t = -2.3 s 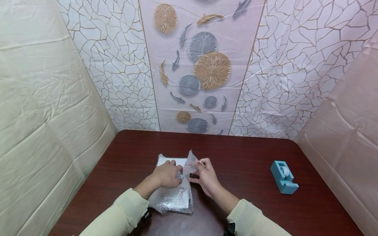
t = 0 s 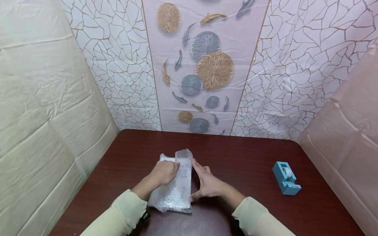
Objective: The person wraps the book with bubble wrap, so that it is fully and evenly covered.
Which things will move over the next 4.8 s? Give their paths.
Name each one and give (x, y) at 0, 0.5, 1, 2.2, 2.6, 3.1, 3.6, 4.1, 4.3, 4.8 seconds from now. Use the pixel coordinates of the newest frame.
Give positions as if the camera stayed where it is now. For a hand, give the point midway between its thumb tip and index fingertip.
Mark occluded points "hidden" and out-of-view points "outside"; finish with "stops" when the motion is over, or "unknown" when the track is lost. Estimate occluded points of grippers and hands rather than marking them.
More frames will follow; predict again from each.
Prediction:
left hand: (179, 168) (179, 168) (180, 168) (179, 166) (175, 165) stops
right hand: (193, 176) (191, 178) (189, 179) (189, 180) (189, 180) (188, 180) (187, 181) (187, 180) (187, 180) (185, 176)

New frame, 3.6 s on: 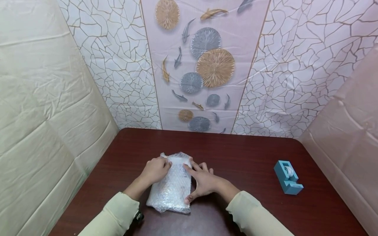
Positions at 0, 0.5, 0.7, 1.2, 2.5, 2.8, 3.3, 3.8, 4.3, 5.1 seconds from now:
left hand: (172, 164) (172, 166) (172, 166) (173, 165) (179, 162) (188, 169) (185, 170) stops
right hand: (188, 180) (187, 180) (187, 180) (185, 176) (184, 177) (185, 178) (184, 178) (184, 177) (185, 177) (196, 182)

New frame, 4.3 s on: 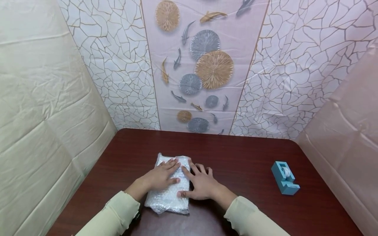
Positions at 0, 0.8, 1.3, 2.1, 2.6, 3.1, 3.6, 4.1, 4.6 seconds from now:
right hand: (183, 178) (195, 182) (205, 184) (228, 181) (240, 183) (255, 182) (273, 179) (287, 180) (292, 181)

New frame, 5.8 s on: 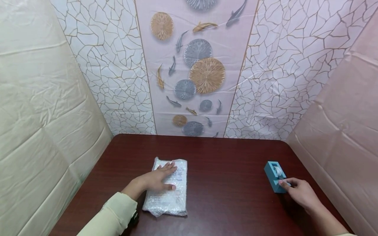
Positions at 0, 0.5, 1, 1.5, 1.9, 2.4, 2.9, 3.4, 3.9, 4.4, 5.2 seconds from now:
right hand: (283, 181) (282, 180) (286, 176) (286, 178) (286, 180) (288, 182) (288, 188) stops

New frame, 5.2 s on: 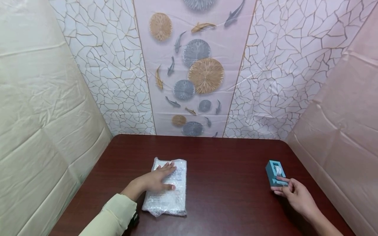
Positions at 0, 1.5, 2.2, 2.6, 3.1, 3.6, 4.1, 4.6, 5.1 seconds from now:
piece of clear tape: (280, 177) (280, 178) (281, 178) (282, 180) (263, 161) (247, 161) (235, 162) (221, 162) (212, 163)
right hand: (288, 188) (287, 185) (282, 182) (283, 182) (265, 172) (250, 174) (237, 173) (225, 174) (215, 176)

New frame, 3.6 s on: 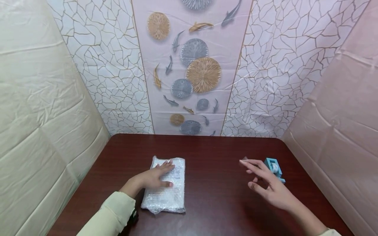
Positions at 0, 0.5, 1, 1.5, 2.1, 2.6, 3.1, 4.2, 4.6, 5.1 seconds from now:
piece of clear tape: (245, 159) (232, 159) (219, 160) (210, 161) (191, 167) (177, 172) (167, 176) (160, 176) (157, 177) (157, 178)
left hand: (177, 174) (174, 173) (173, 174) (172, 175) (170, 174) (168, 172) (167, 171) (163, 177) (160, 179) (158, 179)
right hand: (247, 171) (235, 170) (223, 171) (213, 173) (194, 180) (182, 184) (173, 185) (168, 186) stops

